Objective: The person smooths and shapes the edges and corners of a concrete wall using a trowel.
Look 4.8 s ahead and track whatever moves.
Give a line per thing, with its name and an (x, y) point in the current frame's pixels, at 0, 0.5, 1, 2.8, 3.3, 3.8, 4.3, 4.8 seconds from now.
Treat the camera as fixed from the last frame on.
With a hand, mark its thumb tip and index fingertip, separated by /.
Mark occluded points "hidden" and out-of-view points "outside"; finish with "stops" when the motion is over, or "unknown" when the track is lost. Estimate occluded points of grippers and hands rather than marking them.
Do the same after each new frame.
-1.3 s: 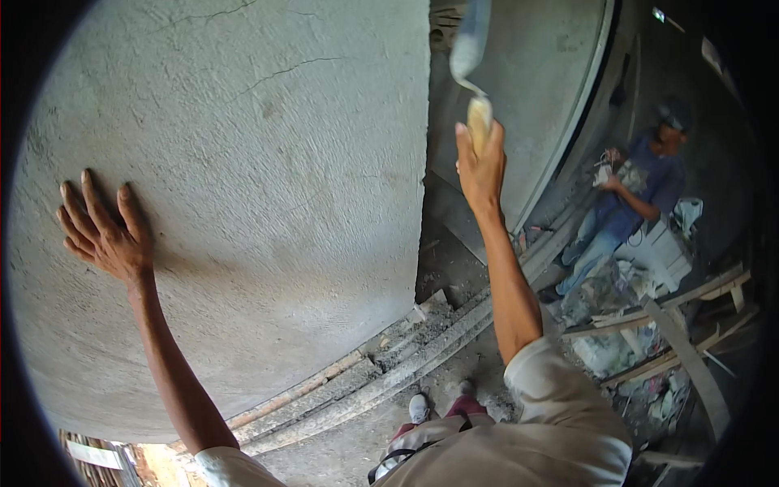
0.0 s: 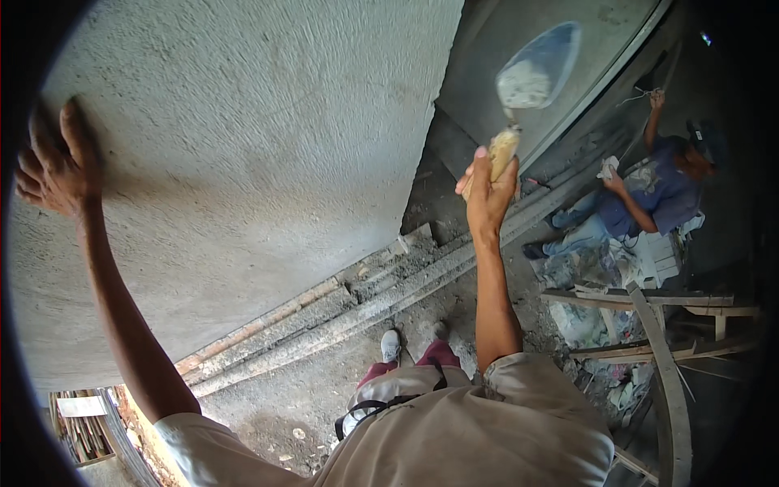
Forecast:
metal trowel with wooden handle: (521, 95) (543, 98) (509, 106) (413, 338) (462, 326) (493, 331) (482, 299) (476, 287)
right hand: (472, 145)/(479, 143) (483, 147)/(486, 154) (478, 170)/(483, 170) (429, 360)/(432, 358) (456, 350)/(456, 348) (493, 337)/(494, 330) (496, 330)/(489, 324) (492, 309)/(487, 309)

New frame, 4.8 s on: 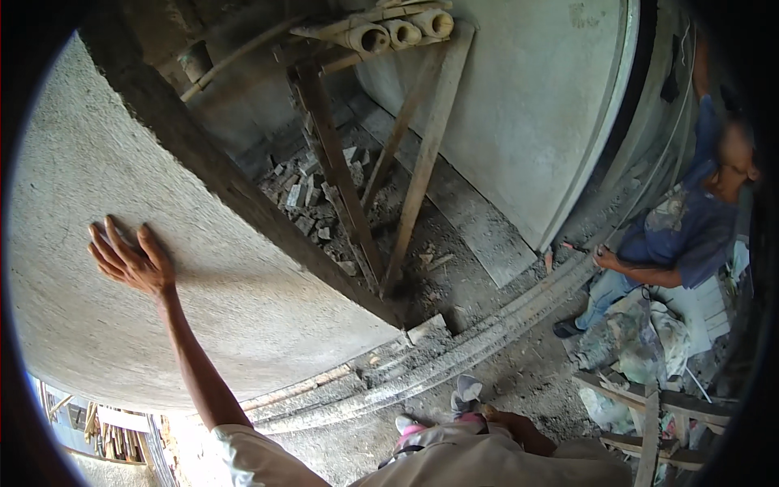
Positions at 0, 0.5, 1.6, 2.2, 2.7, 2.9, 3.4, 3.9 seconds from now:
metal trowel with wooden handle: (471, 394) (469, 399) (485, 406) (488, 400) (490, 402) (494, 404) (498, 401) (478, 126)
left hand: (143, 226)/(108, 216) (144, 231)/(106, 219) (144, 229)/(106, 216) (148, 224)/(111, 213) (142, 229)/(105, 218) (155, 227)/(116, 213) (152, 223)/(115, 212) (141, 242)/(109, 236)
right hand: (482, 419)/(482, 416) (477, 419)/(480, 416) (494, 442)/(496, 430) (500, 430)/(497, 424) (497, 429)/(497, 426) (501, 429)/(501, 430) (499, 414)/(506, 402) (501, 183)/(518, 156)

